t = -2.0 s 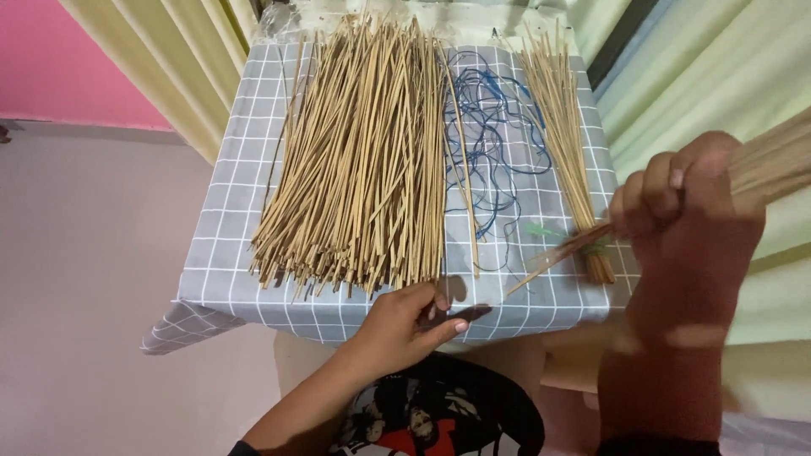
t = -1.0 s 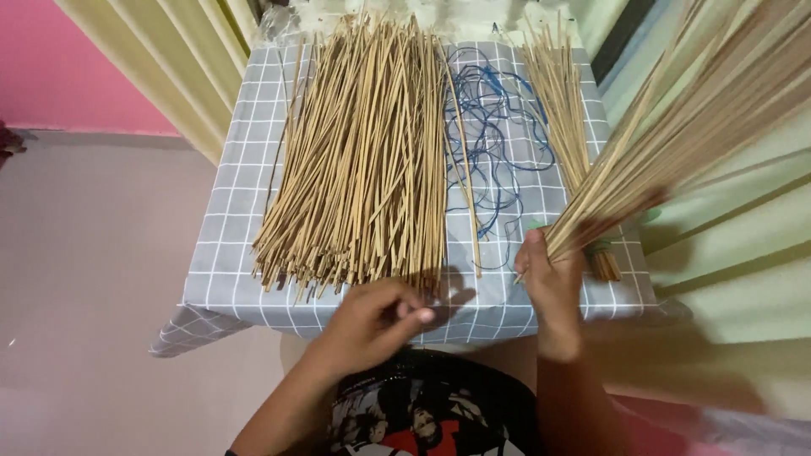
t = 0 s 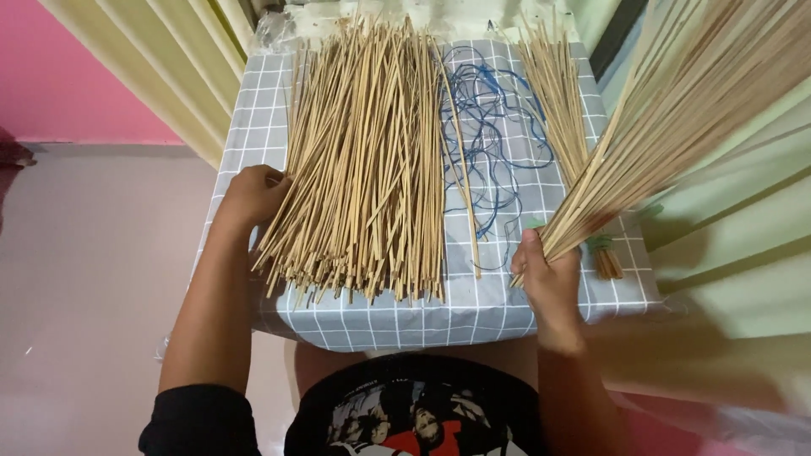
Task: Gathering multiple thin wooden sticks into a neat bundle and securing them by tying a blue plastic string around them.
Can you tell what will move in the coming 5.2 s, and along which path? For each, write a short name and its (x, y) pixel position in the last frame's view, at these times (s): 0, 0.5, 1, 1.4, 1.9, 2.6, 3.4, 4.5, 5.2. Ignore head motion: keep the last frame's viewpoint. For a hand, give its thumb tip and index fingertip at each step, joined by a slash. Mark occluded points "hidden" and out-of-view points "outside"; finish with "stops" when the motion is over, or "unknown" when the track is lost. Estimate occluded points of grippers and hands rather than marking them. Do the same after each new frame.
bundle of thin wooden sticks: (659, 137) (661, 137) (661, 137) (665, 137) (666, 144) (641, 117) (518, 142) (554, 133) (588, 138)
small bunch of wooden sticks: (290, 139) (275, 145) (265, 138) (215, 126) (134, 129) (335, 139) (341, 142) (437, 161) (455, 147)
left hand: (291, 182)/(281, 180) (275, 178)/(273, 177) (258, 155)/(272, 165) (216, 140)/(228, 137) (140, 141)/(174, 148) (345, 165)/(370, 153) (350, 157)/(371, 156) (423, 249)/(437, 254) (414, 261)/(425, 271)
right hand: (531, 227)/(521, 252) (532, 226)/(523, 258) (532, 226)/(522, 255) (532, 228)/(522, 257) (535, 225)/(523, 256) (507, 170)/(497, 191) (427, 274)/(421, 273) (442, 244)/(435, 229) (466, 234)/(461, 233)

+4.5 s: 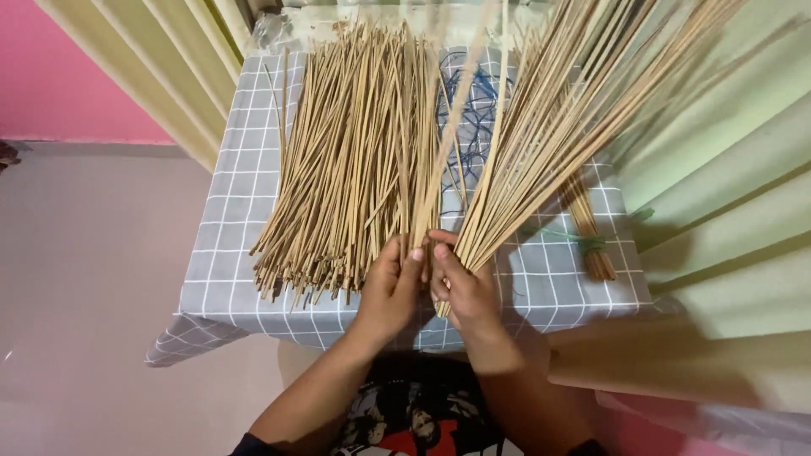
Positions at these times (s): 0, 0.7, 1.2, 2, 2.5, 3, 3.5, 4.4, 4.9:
bundle of thin wooden sticks: (551, 139) (584, 145) (584, 152) (597, 155) (604, 158) (607, 157) (610, 167) (605, 163) (624, 167)
small bunch of wooden sticks: (437, 165) (454, 151) (455, 152) (473, 155) (467, 152) (480, 154) (483, 162) hidden hidden
left hand: (423, 252)/(436, 256) (413, 264)/(424, 273) (421, 265)/(432, 263) (424, 270)/(434, 278) (417, 262)/(421, 282) (426, 272)/(432, 283) (431, 277)/(445, 279) (478, 330)/(454, 275) (468, 312)/(459, 324)
right hand: (441, 247)/(434, 233) (465, 238)/(460, 236) (468, 237)/(456, 242) (457, 239)/(461, 240) (472, 231)/(476, 234) (473, 234)/(465, 233) (482, 234)/(470, 235) (474, 244)/(455, 247) (490, 271)/(488, 293)

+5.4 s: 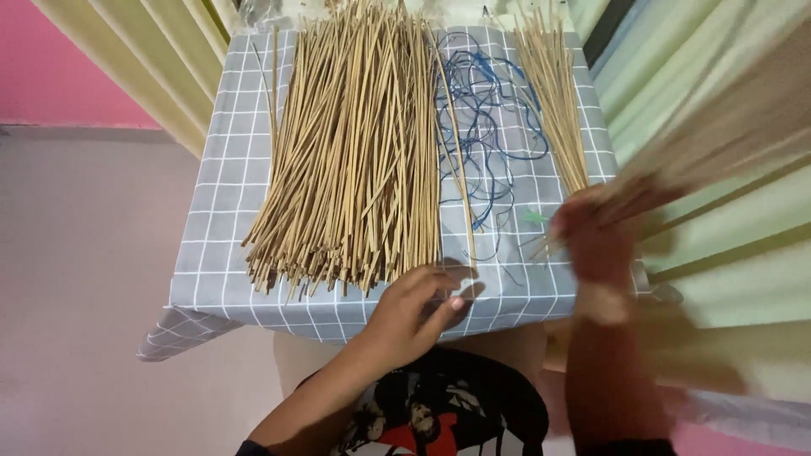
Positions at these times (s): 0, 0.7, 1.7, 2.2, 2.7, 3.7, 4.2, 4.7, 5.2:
bundle of thin wooden sticks: (691, 152) (210, 137) (178, 196) (178, 221) (201, 199) (180, 254) (176, 244) (168, 148) (271, 169)
blue plastic string: hidden hidden hidden hidden hidden (486, 73) (490, 69) (500, 62) (388, 200)
left hand: (455, 302)/(460, 286) (396, 190)/(388, 171) (323, 210)/(350, 257) (361, 233)/(356, 280) (419, 293)/(403, 256) (338, 243)/(331, 228) (325, 223)/(314, 207) (329, 107)/(320, 123) (435, 193)/(401, 162)
right hand: (585, 212)/(577, 217) (423, 254)/(421, 230) (392, 273)/(389, 237) (396, 308)/(403, 292) (428, 304)/(420, 293) (504, 100)/(495, 102) unknown

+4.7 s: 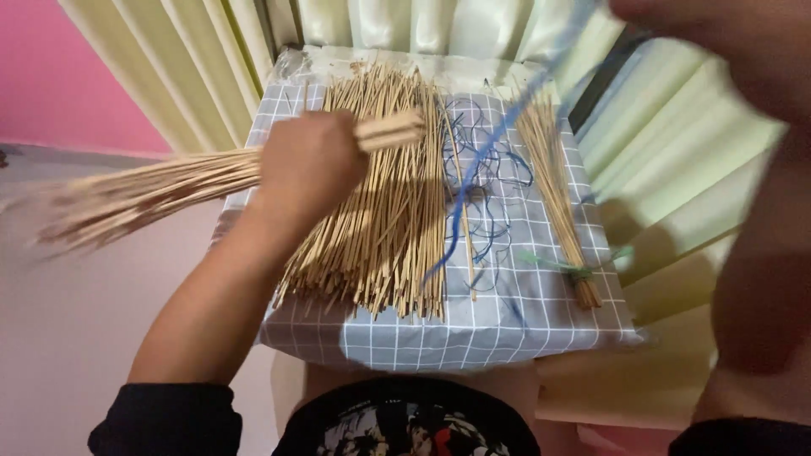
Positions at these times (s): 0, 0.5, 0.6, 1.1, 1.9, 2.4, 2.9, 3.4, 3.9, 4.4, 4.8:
bundle of thin wooden sticks: (228, 171) (334, 188) (326, 181) (266, 144) (258, 162) (254, 166) (316, 231) (305, 242) (240, 233) (236, 235) (307, 265)
blue plastic string: (507, 124) (415, 224) (391, 254) (404, 181) (401, 204) (382, 179) (431, 279) (450, 269) (407, 227) (372, 211) (424, 298)
left hand: (364, 149)/(354, 161) (463, 213)/(430, 192) (442, 165)/(421, 183) (386, 73)/(366, 140) (419, 155)/(394, 187) (391, 137)/(377, 176) (436, 250)/(425, 263) (452, 254)/(429, 268) (402, 215)/(383, 238) (373, 189)/(361, 220) (414, 280)/(407, 279)
right hand: outside/(633, 36) (485, 198)/(468, 184) (471, 241)/(455, 250) (488, 383)/(485, 374) (424, 352)/(411, 337) (409, 319)/(403, 311) (453, 224)/(446, 224) (488, 186)/(481, 211) (463, 302)/(421, 267) (405, 346)/(390, 350) (446, 227)/(427, 227)

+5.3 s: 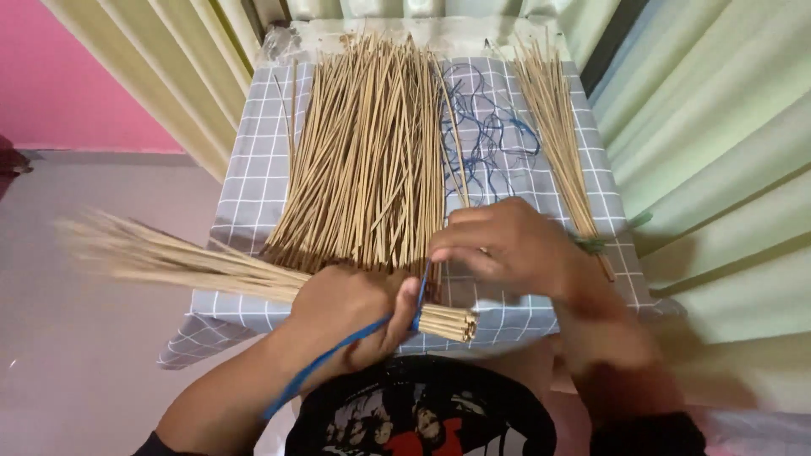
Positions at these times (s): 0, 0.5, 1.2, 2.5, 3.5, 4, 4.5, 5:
bundle of thin wooden sticks: (266, 281) (213, 284) (445, 169) (450, 209) (457, 213) (457, 216) (469, 204) (520, 222)
blue plastic string: (416, 317) (393, 315) (513, 346) (467, 280) (462, 304) (460, 301) (469, 288) (578, 363)
left hand: (414, 285)/(401, 307) (405, 281)/(381, 294) (542, 320)/(530, 322) (464, 291)/(470, 287) (449, 295)/(466, 282) (441, 297)/(451, 295) (445, 298)/(451, 294) (412, 306)/(423, 294)
right hand: (439, 253)/(423, 257) (403, 318)/(406, 317) (534, 335)/(516, 344) (475, 288)/(470, 274) (472, 313)/(455, 303) (482, 322)/(471, 304) (506, 295)/(497, 282) (589, 377)/(570, 305)

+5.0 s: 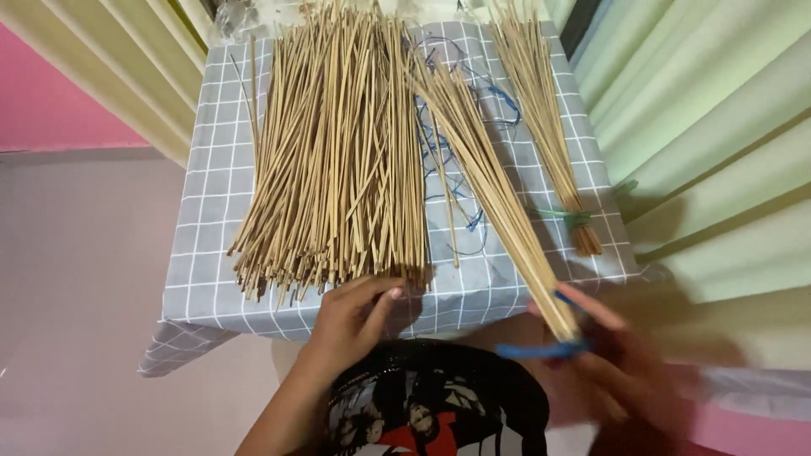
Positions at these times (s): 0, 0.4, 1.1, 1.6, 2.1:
bundle of thin wooden sticks: (501, 203) (613, 139) (562, 112) (564, 124) (565, 140)
blue plastic string: (565, 347) (637, 294) (598, 206) (584, 209) (584, 216)
left hand: (393, 297)/(405, 285) (385, 298)/(394, 283) (375, 299)/(384, 283) (357, 299)/(365, 281) (255, 290)/(258, 280)
right hand: (577, 360)/(556, 285) (627, 302)/(668, 236) (591, 216)/(596, 184) (587, 202)/(586, 188) (623, 172)/(637, 138)

